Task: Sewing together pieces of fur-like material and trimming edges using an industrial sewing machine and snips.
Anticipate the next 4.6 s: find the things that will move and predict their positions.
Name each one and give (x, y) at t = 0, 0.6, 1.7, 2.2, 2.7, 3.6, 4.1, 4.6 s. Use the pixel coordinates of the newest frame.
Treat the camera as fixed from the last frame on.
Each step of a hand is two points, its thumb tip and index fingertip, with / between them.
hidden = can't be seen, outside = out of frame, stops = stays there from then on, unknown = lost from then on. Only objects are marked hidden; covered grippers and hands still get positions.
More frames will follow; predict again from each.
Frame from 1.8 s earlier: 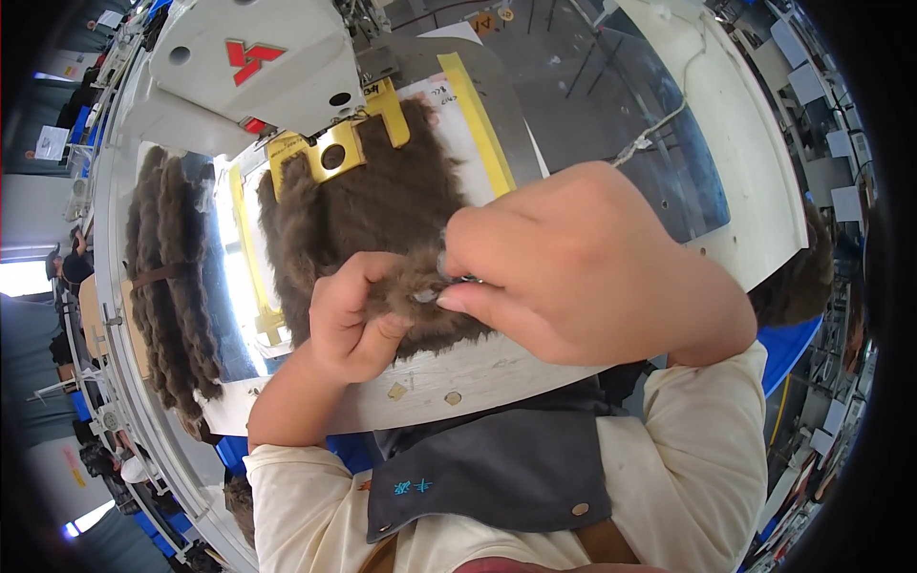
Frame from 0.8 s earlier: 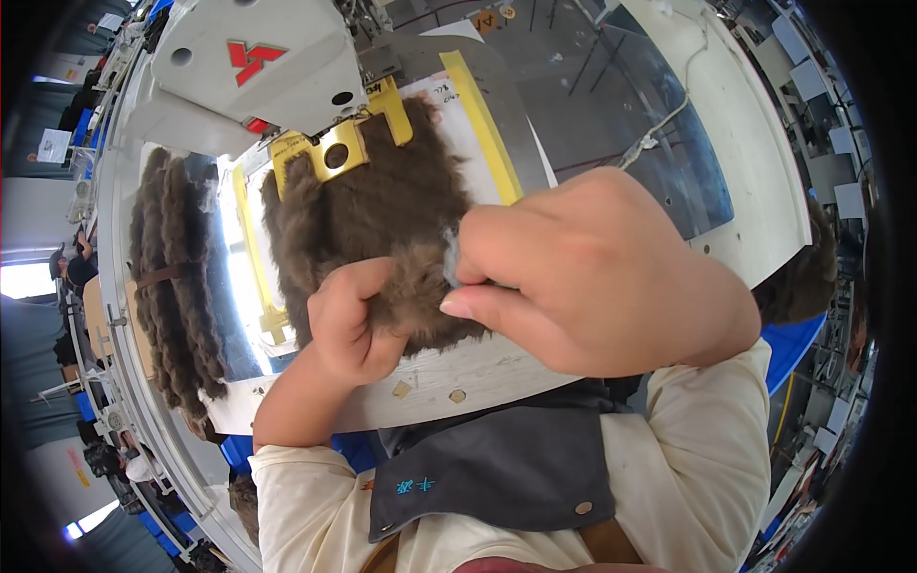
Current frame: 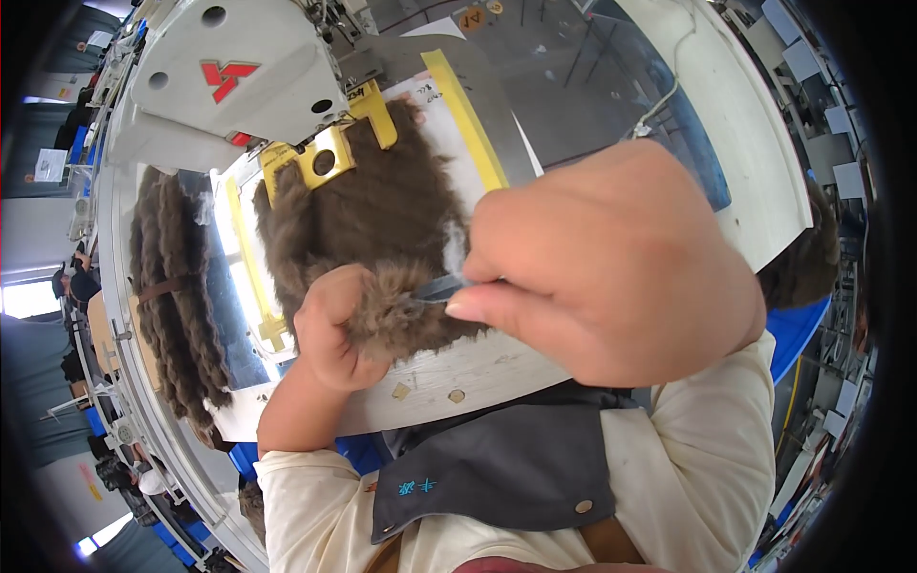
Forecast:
green-handled thread snips: (447, 288) hidden (596, 76) stops
twisted brown fur handle: (315, 272) (316, 272) (300, 281) (325, 290) (327, 268) (399, 258) (385, 260) (369, 263)
left hand: (400, 313)/(363, 285) (422, 319)/(390, 290) (406, 282)/(385, 257) (428, 244)/(409, 255) (396, 249)/(384, 200) (368, 198)/(370, 181) (359, 190)/(363, 178) (351, 179)/(358, 165)
right hand: (498, 296)/(527, 272) (464, 323)/(502, 298) (408, 321)/(382, 244) (412, 198)/(414, 185) (405, 143)/(422, 135) (379, 135)/(378, 107) (381, 127)/(400, 112) (374, 121)/(397, 110)

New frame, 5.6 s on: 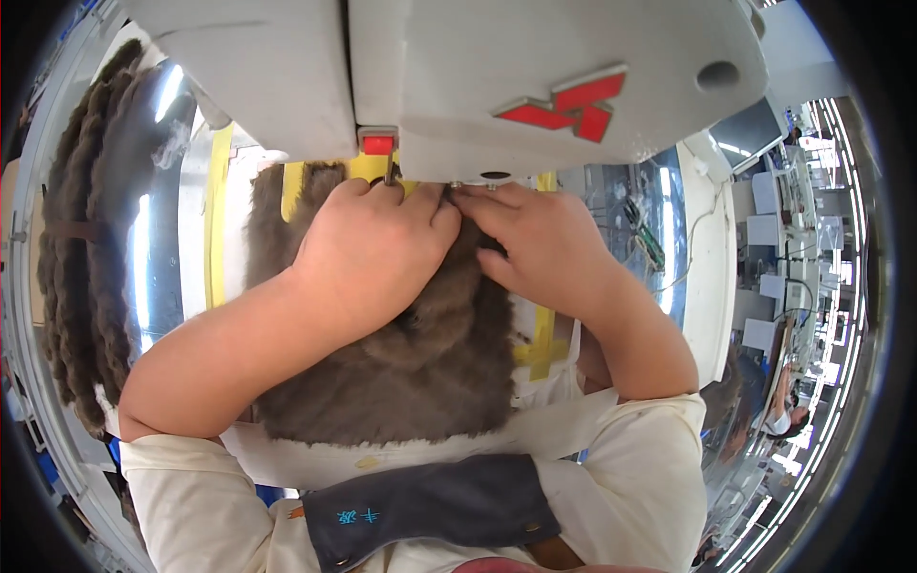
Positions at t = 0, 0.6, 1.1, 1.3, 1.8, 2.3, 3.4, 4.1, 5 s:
twisted brown fur handle: (405, 341) (412, 343) (411, 345) (417, 344) (405, 344) (420, 340) (352, 225) (343, 201) (385, 331)
left hand: (411, 243)/(423, 218) (425, 239)/(430, 223) (424, 244)/(428, 220) (425, 246)/(427, 224) (413, 245)/(426, 220) (408, 273)/(447, 231) (419, 296)/(450, 234) (401, 293)/(431, 222) (369, 262)/(401, 224)
right hand: (482, 253)/(461, 199) (490, 244)/(473, 206) (487, 238)/(475, 209) (492, 234)/(481, 213) (493, 230)/(483, 221) (507, 218)/(475, 207) (533, 199)/(497, 183) (524, 169)/(512, 148) (483, 225)/(438, 209)

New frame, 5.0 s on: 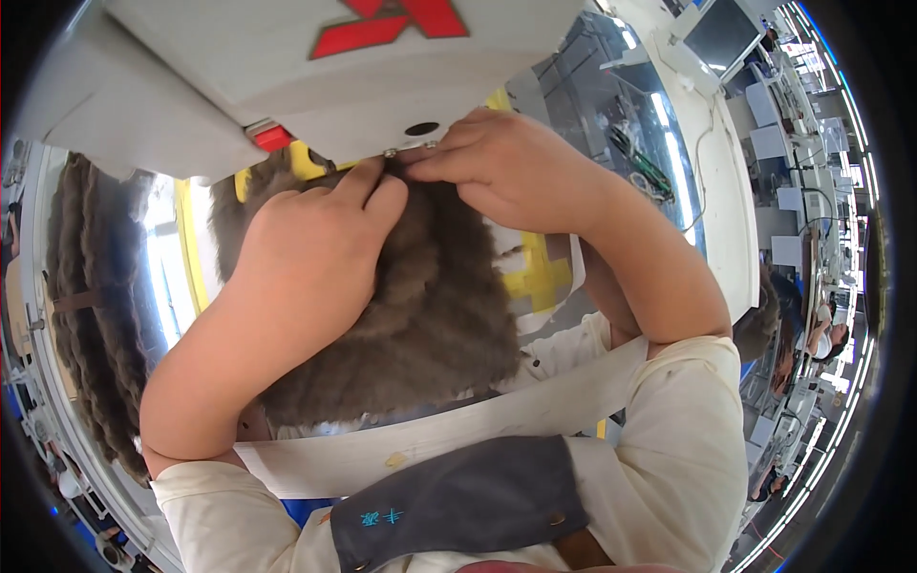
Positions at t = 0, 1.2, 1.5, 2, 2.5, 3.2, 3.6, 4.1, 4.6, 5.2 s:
twisted brown fur handle: (390, 308) (413, 321) (418, 334) (509, 275) (520, 326) (564, 350) (748, 338) (699, 394) hidden hidden
brown fur panel: (387, 301) (387, 301) (387, 301) (387, 301) (501, 287) (621, 325) (772, 356) (717, 387) (703, 322) hidden
left hand: (358, 243)/(379, 198) (377, 312)/(400, 236) (383, 302)/(401, 226) (466, 302)/(447, 263) (479, 323)/(473, 318) (477, 414)/(507, 372) (468, 362)/(489, 303) (451, 321)/(468, 272) (451, 324)/(468, 275) (380, 349)/(362, 327)
right hand: (465, 181)/(417, 176) (473, 210)/(440, 210) (482, 207)/(442, 202) (535, 201)/(514, 191) (603, 231)/(589, 196) (687, 317)/(684, 285) (803, 362)/(809, 340) (744, 382)/(742, 365) (672, 353)/(674, 349) (679, 263)/(675, 257)

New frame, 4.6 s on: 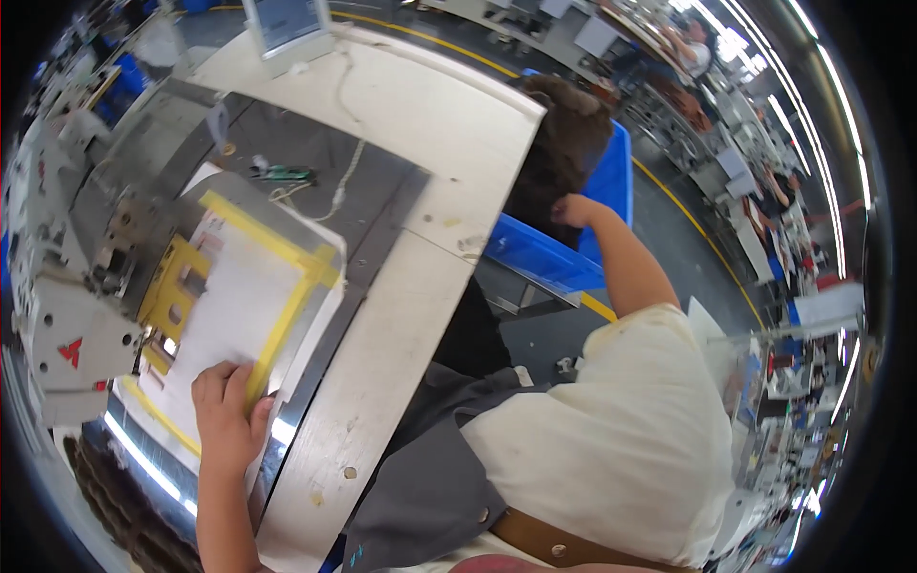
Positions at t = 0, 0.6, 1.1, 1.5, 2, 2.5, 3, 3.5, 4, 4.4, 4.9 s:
brown fur panel with black straps: hidden outside outside outside outside hidden (169, 496) (273, 381) (310, 407) (334, 403) (340, 389)
left hand: (269, 401)/(247, 368) (254, 445)/(235, 440) outside outside outside outside unknown
right hand: (553, 222)/(555, 216) (394, 192)/(395, 190) (322, 278)/(322, 275) (319, 273)/(318, 270) (321, 272)/(319, 266) (316, 275)/(316, 269) (279, 379)/(224, 352) (272, 378)/(229, 364) (332, 363)/(276, 296) (275, 335)/(256, 330) (248, 249)/(267, 244)

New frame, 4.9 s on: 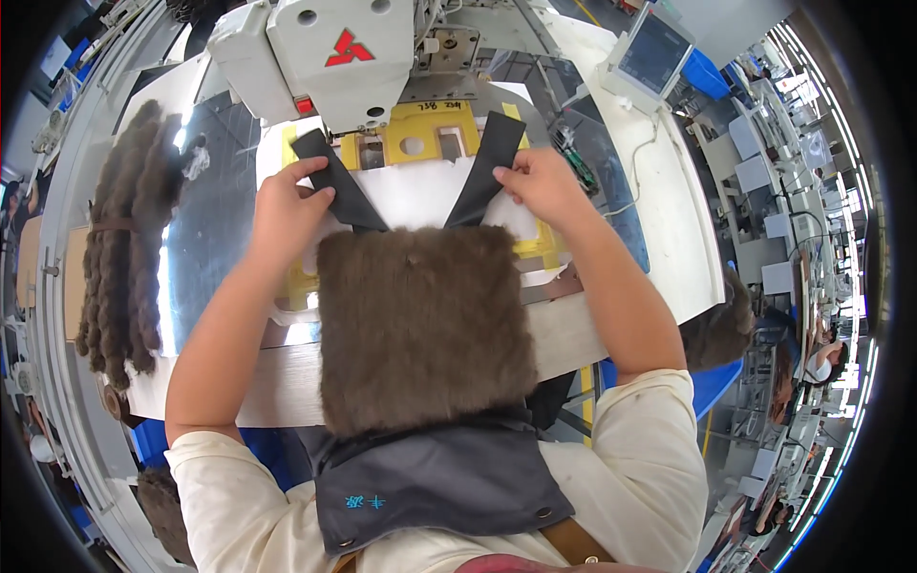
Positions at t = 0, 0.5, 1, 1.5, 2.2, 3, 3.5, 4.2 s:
brown fur panel with black straps: (424, 327) (422, 290) (422, 293) (421, 291) (436, 301) (440, 305) stops
left hand: (327, 191)/(322, 162) (324, 159)/(317, 132) (324, 156)/(314, 130) (333, 203)/(310, 184) (377, 226)/(375, 199) (379, 233)/(368, 192) (383, 230)/(366, 188) (379, 230)/(378, 190)
right hand: (496, 172)/(511, 185) (495, 141)/(511, 150) (498, 134)/(513, 145) (499, 183)/(515, 172) (479, 216)/(478, 171) (459, 246)/(473, 190) (460, 209)/(485, 160) (502, 227)/(518, 180)

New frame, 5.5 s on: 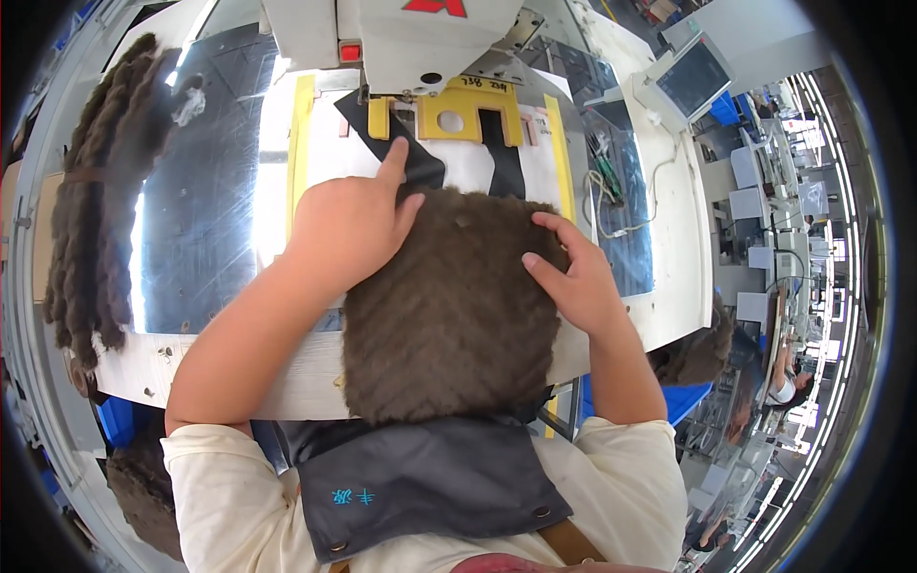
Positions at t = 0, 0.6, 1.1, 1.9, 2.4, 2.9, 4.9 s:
brown fur panel with black straps: (451, 301) (440, 294) (444, 293) (444, 270) stops
left hand: (411, 207)/(403, 159) (339, 105)/(332, 88) (345, 243)/(318, 230) (345, 204)/(350, 176) (348, 221)/(382, 151) (354, 223)/(383, 147) (346, 225)/(369, 164)
right hand: (528, 260)/(538, 218) (521, 234)/(521, 197) (525, 249)/(530, 215) (529, 221)/(528, 191) (537, 228)/(534, 197) (535, 229)/(533, 197) (533, 220)/(530, 189)

